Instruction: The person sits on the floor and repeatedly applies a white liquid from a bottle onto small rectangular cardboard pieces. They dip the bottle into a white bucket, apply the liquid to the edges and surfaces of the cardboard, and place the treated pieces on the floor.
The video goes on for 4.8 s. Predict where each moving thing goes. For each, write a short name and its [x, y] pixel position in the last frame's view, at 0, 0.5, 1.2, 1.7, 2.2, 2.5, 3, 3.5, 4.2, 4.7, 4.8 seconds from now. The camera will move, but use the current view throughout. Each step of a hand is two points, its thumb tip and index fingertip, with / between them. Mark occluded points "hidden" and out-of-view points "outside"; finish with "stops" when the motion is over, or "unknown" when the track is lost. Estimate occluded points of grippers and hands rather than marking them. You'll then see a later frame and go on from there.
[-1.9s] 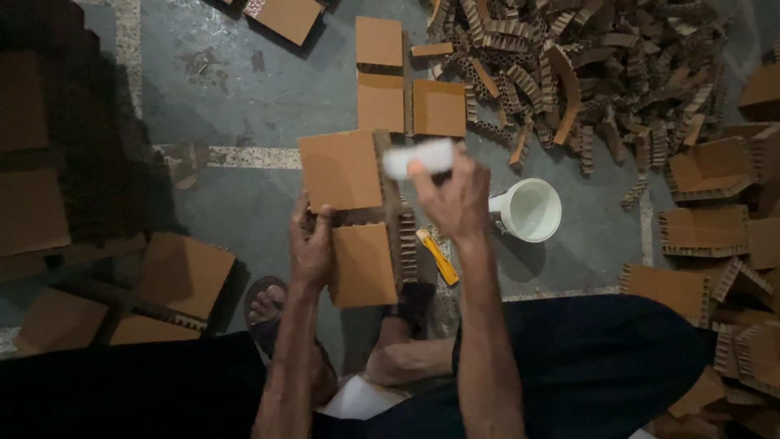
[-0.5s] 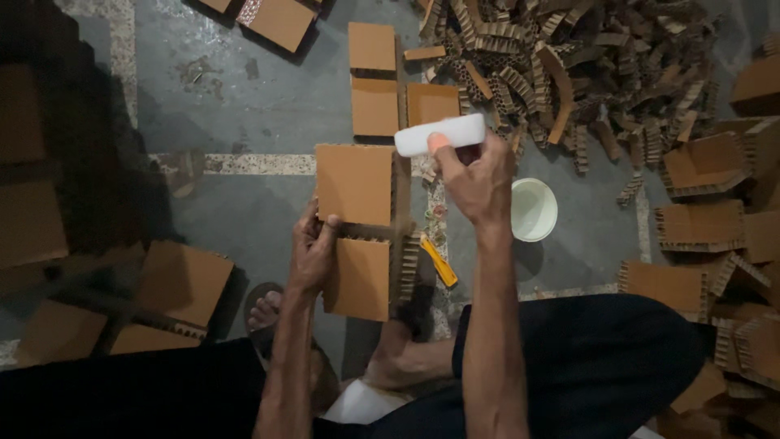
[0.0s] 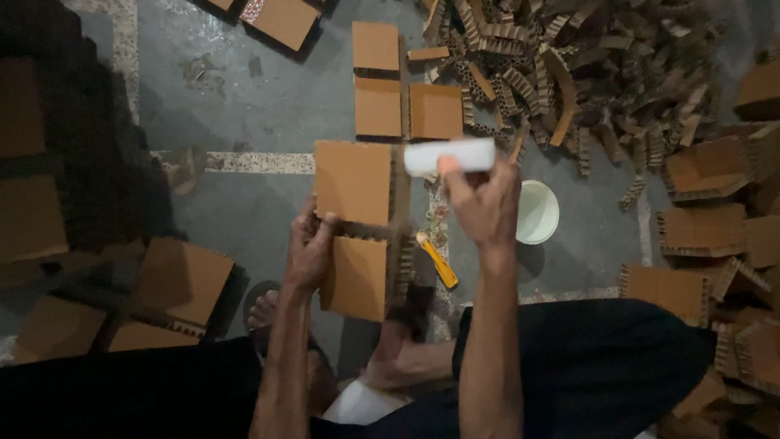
white foam glue applicator: [448, 156] [427, 212] [457, 139] [430, 229] [423, 226] [508, 140] [460, 135] [425, 178] [569, 192] [546, 199] [558, 199]
L-shaped three-panel honeycomb cardboard piece: [361, 228] [354, 220] [364, 226] [359, 226] [357, 223] [365, 230] [367, 232] [357, 215] [290, 182] [308, 190] [308, 188]
left hand: [334, 210]/[335, 187] [331, 206]/[335, 188] [337, 208]/[339, 185] [332, 206]/[338, 189] [331, 204]/[334, 183] [340, 211]/[342, 186] [346, 213]/[348, 187] [329, 198]/[334, 181] [250, 185]/[290, 165] [260, 199]/[278, 173] [263, 198]/[279, 178]
right hand: [449, 165]/[448, 157] [423, 218]/[431, 205] [454, 148]/[459, 145] [426, 233]/[429, 219] [414, 231]/[424, 212] [497, 155]/[500, 141] [459, 145]/[460, 135] [417, 184]/[427, 170] [560, 190]/[576, 189] [538, 199]/[546, 206] [554, 197]/[561, 208]

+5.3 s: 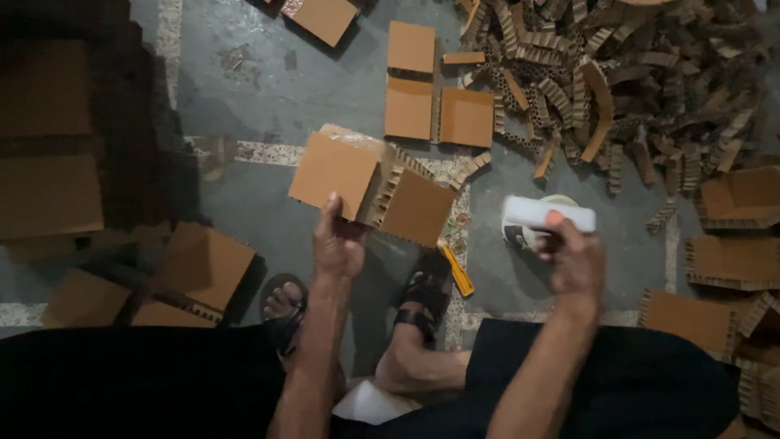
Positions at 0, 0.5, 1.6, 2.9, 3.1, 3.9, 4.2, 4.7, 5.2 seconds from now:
white foam glue applicator: [550, 215] [409, 184] [403, 155] [593, 200] [563, 208] [377, 242] [352, 227] [338, 221] [328, 198]
L-shaped three-panel honeycomb cardboard piece: [369, 185] [364, 173] [355, 172] [347, 184] [351, 173] [342, 228] [324, 206] [324, 189] [319, 183]
left hand: [331, 196]/[347, 182] [358, 202]/[357, 193] [346, 202]/[352, 186] [320, 221]/[300, 232] [329, 207]/[310, 213] [322, 270]/[315, 283] [305, 249]/[292, 257] [305, 233]/[293, 240] [303, 229]/[291, 237]
right hand: [556, 213]/[550, 210] [401, 182]/[415, 171] [397, 161]/[408, 150] [592, 197]/[594, 207] [574, 193]/[578, 214] [381, 247]/[384, 253] [344, 232]/[355, 219] [331, 224]/[338, 216] [318, 204]/[323, 197]

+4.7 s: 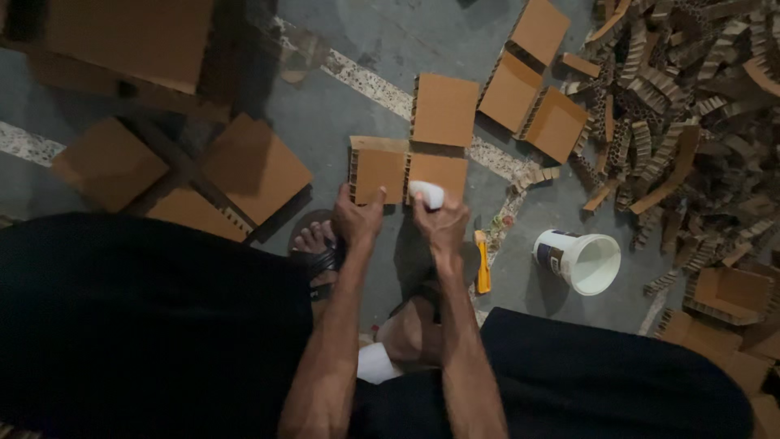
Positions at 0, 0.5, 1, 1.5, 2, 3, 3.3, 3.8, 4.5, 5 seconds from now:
white foam glue applicator: [427, 194] [428, 167] [468, 172] [436, 137] [435, 99] [439, 200] [434, 192] [438, 157] [438, 147] [446, 200]
L-shaped three-panel honeycomb cardboard piece: [420, 154] [418, 145] [422, 177] [418, 176] [413, 171] [398, 145] stops
left hand: [382, 189]/[362, 190] [383, 185]/[363, 186] [384, 212]/[360, 208] [382, 210]/[358, 206] [379, 207]/[358, 204] [377, 203]/[380, 178] [380, 216]/[385, 192] stops
right hand: [420, 194]/[427, 188] [417, 168]/[422, 163] [461, 172]/[466, 165] [431, 133]/[436, 131] [427, 99]/[431, 94] [430, 198]/[440, 191] [426, 185]/[437, 183] [429, 156]/[435, 157] [431, 151]/[441, 139] [438, 200]/[447, 195]

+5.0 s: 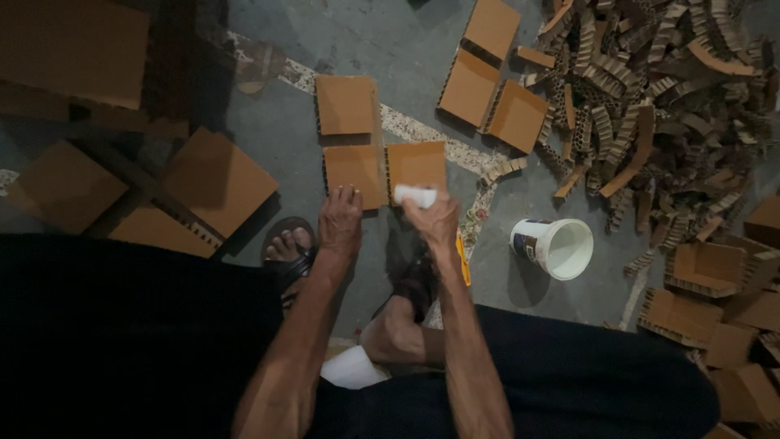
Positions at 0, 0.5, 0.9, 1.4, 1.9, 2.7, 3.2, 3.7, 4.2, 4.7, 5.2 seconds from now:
white foam glue applicator: [416, 196] [447, 202] [448, 200] [471, 194] [469, 189] [528, 214] [587, 260] [587, 263] [579, 266] [538, 240] [494, 257]
L-shaped three-panel honeycomb cardboard piece: [372, 150] [368, 158] [366, 146] outside outside stops
L-shaped three-panel honeycomb cardboard piece: [144, 205] [144, 205] [144, 205] [144, 205] [144, 205] [347, 177] [356, 186] [378, 194] [394, 197] [440, 188] [428, 165]
left hand: [352, 215]/[356, 198] [355, 212]/[346, 187] [343, 186]/[321, 183] [314, 5]/outside [292, 162]/[231, 118] [392, 190]/[339, 153] [360, 192]/[284, 170] [378, 201]/[298, 173] [389, 194]/[321, 175] [392, 174]/[395, 160] [377, 154]/[380, 132]
right hand: [407, 197]/[416, 192] [434, 199]/[434, 201] [443, 201]/[440, 201] [472, 198]/[465, 192] [464, 192]/[463, 187] [525, 212]/[528, 207] [589, 259]/[605, 268] [589, 257]/[599, 271] [598, 263]/[585, 274] [551, 248]/[542, 236] [494, 258]/[501, 244]

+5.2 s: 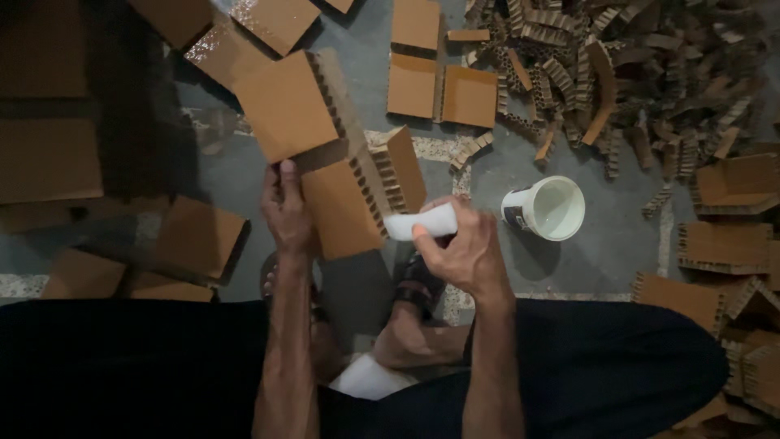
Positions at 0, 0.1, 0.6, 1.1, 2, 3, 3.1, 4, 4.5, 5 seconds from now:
white foam glue applicator: [422, 222] [426, 225] [411, 161] [426, 167] [431, 225] [579, 200] [585, 199] [453, 194] [461, 195] [495, 139]
L-shaped three-panel honeycomb cardboard piece: [331, 156] [331, 155] [339, 168] [352, 169] [335, 157] [356, 168] [359, 169] [380, 192] [390, 199] [399, 217]
left hand: [288, 161]/[292, 142] [286, 163]/[291, 142] [297, 168]/[311, 151] [307, 170]/[326, 158] [295, 166]/[310, 145] [299, 161]/[313, 152] [315, 164]/[317, 151] [354, 175]/[358, 165] [361, 180]/[364, 164] [373, 192]/[380, 181]
right hand: [419, 223]/[427, 208] [424, 233]/[432, 217] [410, 164]/[419, 149] [423, 166]/[428, 151] [430, 229]/[431, 208] [585, 199]/[596, 208] [593, 197]/[602, 211] [445, 190]/[464, 174] [455, 199]/[466, 185] [491, 150]/[497, 135]

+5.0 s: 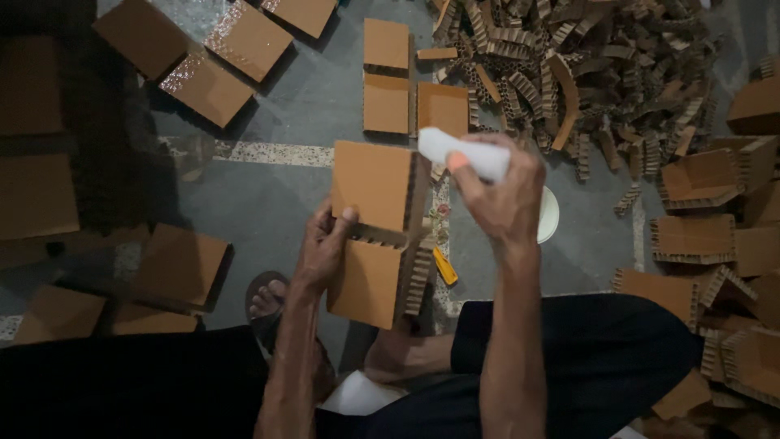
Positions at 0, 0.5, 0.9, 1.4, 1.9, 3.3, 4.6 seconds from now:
white foam glue applicator: [464, 154] [464, 205] [483, 184] [479, 202] [474, 208] [566, 202] [409, 204]
L-shaped three-panel honeycomb cardboard piece: [375, 234] [378, 241] [385, 246] [382, 242] [383, 242] [342, 178] [357, 187]
left hand: [353, 211]/[360, 200] [358, 215]/[366, 199] [363, 220]/[371, 203] [360, 215]/[370, 203] [366, 217]/[372, 202] [305, 202]/[318, 191] [336, 218]/[337, 198]
right hand: [461, 164]/[466, 150] [460, 212]/[465, 193] [481, 188]/[485, 171] [473, 209]/[477, 189] [467, 211]/[472, 189] [566, 199]/[579, 206] [403, 208]/[410, 197]

